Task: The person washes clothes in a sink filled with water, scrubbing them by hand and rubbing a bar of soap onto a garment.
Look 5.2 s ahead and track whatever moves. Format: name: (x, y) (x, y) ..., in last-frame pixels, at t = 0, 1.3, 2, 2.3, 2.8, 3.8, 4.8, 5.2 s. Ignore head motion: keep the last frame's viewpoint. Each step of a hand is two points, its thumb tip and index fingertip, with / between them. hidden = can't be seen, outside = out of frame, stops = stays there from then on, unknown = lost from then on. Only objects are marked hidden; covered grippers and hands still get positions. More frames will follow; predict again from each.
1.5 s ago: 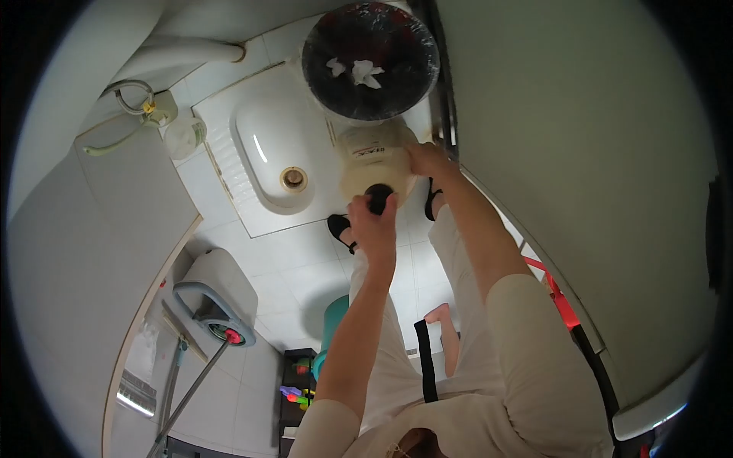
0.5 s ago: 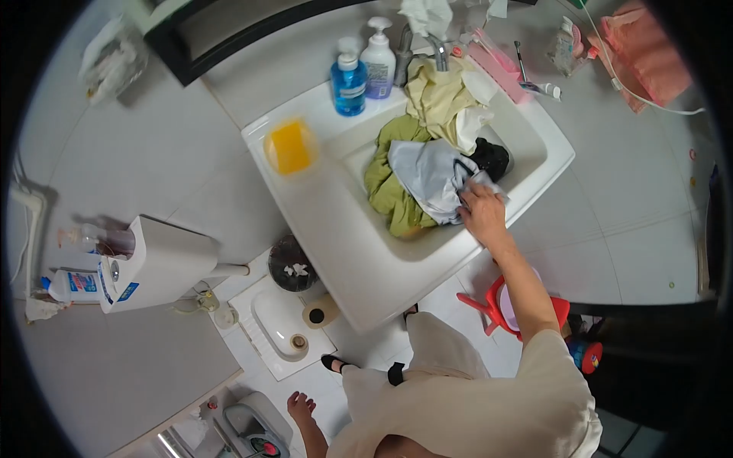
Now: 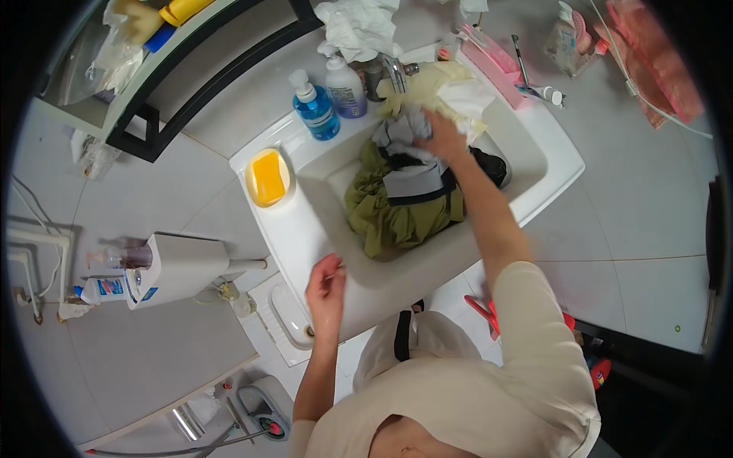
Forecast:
gray-blue garment: (409, 155) (438, 165) (422, 220) (397, 202) (398, 199) (403, 221) (381, 208) (338, 183)
olive green garment: (395, 218) (395, 218) (395, 218) (379, 153) (392, 140) (397, 155) (411, 142) (417, 144)
pale yellow garment: (441, 92) (433, 118) (414, 156) (439, 146) (448, 140) (449, 159) (396, 171) (430, 176)
left hand: (340, 270)/(334, 256) (430, 141)/(421, 134) (405, 251)/(388, 208) (391, 215)/(372, 179) (361, 193)/(343, 194) (356, 178)/(346, 174) (344, 177)/(330, 163) (369, 195)/(360, 178)
right hand: (416, 144)/(426, 109) (444, 130)/(442, 126) (430, 211)/(409, 178) (397, 192)/(396, 168) (408, 183)/(416, 169) (396, 185)/(385, 167) (422, 164)/(419, 141) (379, 184)/(373, 165)

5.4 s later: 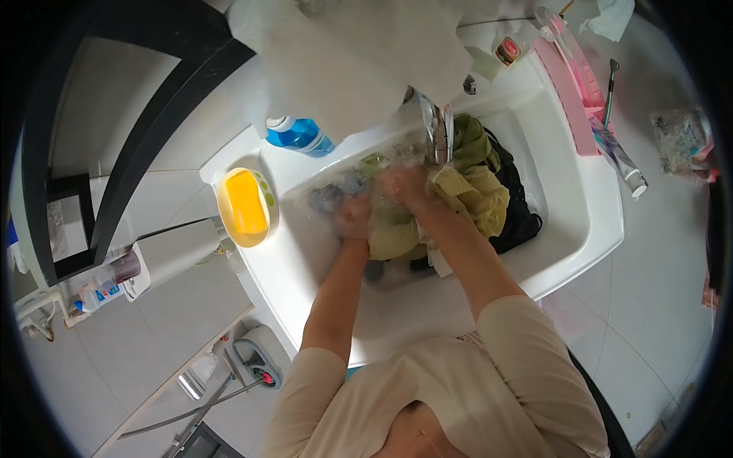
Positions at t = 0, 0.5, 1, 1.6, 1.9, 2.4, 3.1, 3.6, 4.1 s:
gray-blue garment: (330, 195) (338, 202) (351, 215) stops
olive green garment: (458, 143) (429, 170) (490, 156) (501, 140) (519, 169) (421, 203) (471, 155) (461, 180) (433, 215)
pale yellow garment: (447, 212) (423, 234) (464, 228) (444, 208) (462, 222) (400, 257) (396, 233) (421, 245) (406, 280)
left hand: (362, 206)/(359, 199) (362, 201)/(359, 199) (427, 227)/(406, 195) (421, 197)/(420, 176) (437, 199)/(433, 186) (367, 235)/(342, 210) (394, 196)/(377, 188) (441, 177)/(426, 177) (420, 251)/(406, 213)
right hand: (380, 184)/(382, 177) (429, 166)/(432, 163) (506, 198)/(510, 154) (458, 169)/(453, 158) (464, 177)/(467, 156) (436, 216)/(433, 180) (413, 174)/(408, 166) (459, 162)/(450, 170) (422, 227)/(423, 180)

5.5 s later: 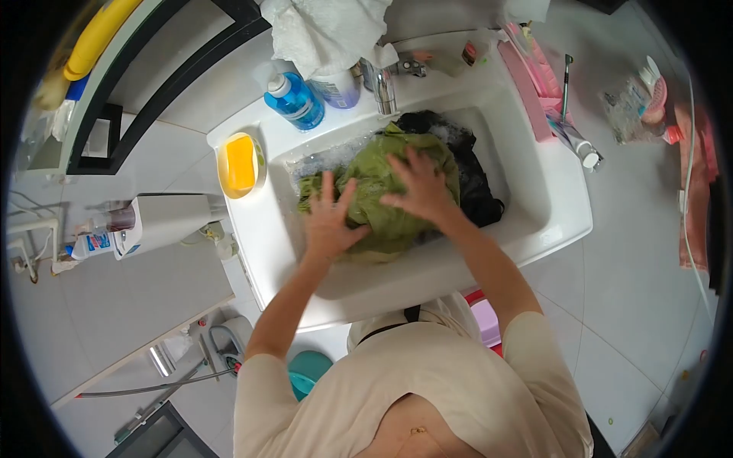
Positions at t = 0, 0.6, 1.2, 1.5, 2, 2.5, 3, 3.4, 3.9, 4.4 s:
olive green garment: (387, 192) (395, 187) (446, 165) (473, 163) stops
pale yellow garment: (372, 252) (372, 252) (373, 229) (380, 203) (367, 157) (351, 166) (376, 183) (383, 196) (395, 185) (359, 205)
left hand: (353, 221)/(347, 185) (369, 173)/(360, 160) (400, 201)/(378, 165) (371, 213)/(365, 193) (344, 197)/(335, 176) (365, 198)/(355, 176) (361, 172)/(361, 161) (371, 167)/(359, 170) (430, 179)/(421, 174) (371, 199)/(364, 173)
right hand: (390, 196)/(395, 157) (378, 161)/(381, 158) (486, 154)/(492, 132) (403, 211)/(387, 174) (409, 150)/(401, 127) (378, 187)/(375, 173) (390, 157)/(385, 150) (404, 173)/(399, 173) (412, 154)/(396, 160) (378, 192)/(373, 161)

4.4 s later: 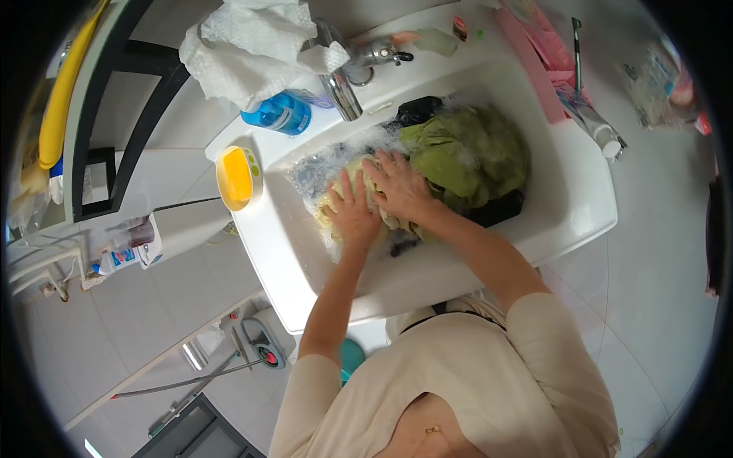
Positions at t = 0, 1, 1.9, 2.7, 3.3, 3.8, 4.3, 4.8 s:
olive green garment: (467, 152) (467, 152) (464, 166) (483, 209) stops
pale yellow garment: (366, 200) (381, 198) (376, 189) (366, 217) (350, 217) (378, 238) (404, 204) (385, 207)
left hand: (371, 199)/(360, 172) (411, 165)/(409, 175) (353, 188)/(354, 178) (319, 210)/(319, 194) (397, 218)/(389, 202) (381, 237)/(379, 227) (335, 225)/(335, 209) (388, 247)/(382, 216)
right hand: (376, 191)/(367, 160) (393, 153)/(386, 146) (500, 165)/(496, 158) (391, 180)/(395, 171) (369, 216)/(365, 196) (404, 188)/(416, 184) (483, 133)/(479, 123) (402, 182)/(392, 166)

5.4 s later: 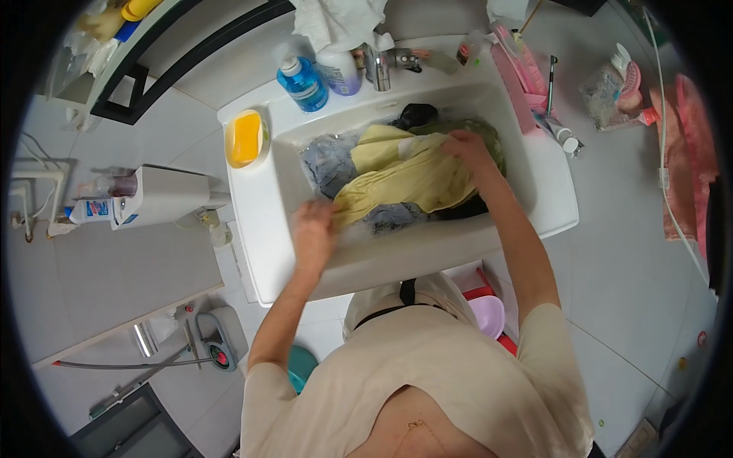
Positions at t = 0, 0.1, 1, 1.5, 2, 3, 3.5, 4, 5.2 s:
pale yellow garment: (403, 177) (395, 179) (384, 187) (368, 195) (369, 205) (382, 199) (393, 176) (401, 181) (354, 186)
left hand: (329, 218)/(335, 206) (383, 196)/(386, 179) (426, 193)/(427, 177) (387, 152)/(392, 146) (359, 176)/(373, 168) (404, 179)/(404, 174) (288, 159)/(298, 166) (322, 193)/(308, 191) (285, 156)/(276, 140)
right hand: (439, 143)/(441, 145) (429, 154)/(428, 152) (420, 179)/(420, 179) (387, 218)/(389, 210) (390, 182)/(385, 169) (410, 163)/(405, 162) (500, 130)/(488, 129) (493, 171)/(495, 158) (371, 173)/(362, 157)

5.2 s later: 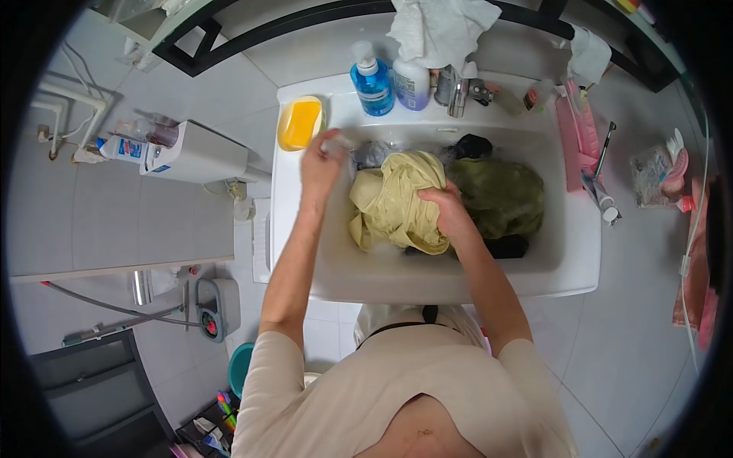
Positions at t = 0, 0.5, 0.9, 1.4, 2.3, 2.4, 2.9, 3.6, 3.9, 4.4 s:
pale yellow garment: (401, 200) (386, 201) (382, 203) (386, 207) (346, 184) (345, 183) (365, 194) (374, 193) (377, 197) (406, 204)
orange-yellow soap bar: (301, 123) (309, 113) (302, 106) (320, 132) (303, 117) (299, 113) (355, 147) (327, 118) (316, 109) (307, 119)
white soap dish with green dots: (302, 126) (302, 126) (304, 120) (353, 151) (310, 138) (310, 134) (311, 123) stops
left hand: (340, 152)/(335, 134) (317, 118)/(304, 102) (313, 115)/(302, 93) (324, 145)/(321, 119) (310, 118)/(305, 105) (307, 115)/(301, 103) (368, 156)/(362, 127) (343, 118)/(325, 98) (325, 113)/(314, 99) (403, 199)/(400, 180)
right hand: (421, 192)/(415, 174) (415, 182)/(414, 172) (412, 186)/(413, 172) (408, 187)/(410, 176) (318, 146)/(327, 133) (336, 146)/(340, 134) (385, 157)/(374, 149) (405, 175)/(393, 164) (418, 175)/(409, 167) (445, 178)/(447, 171)

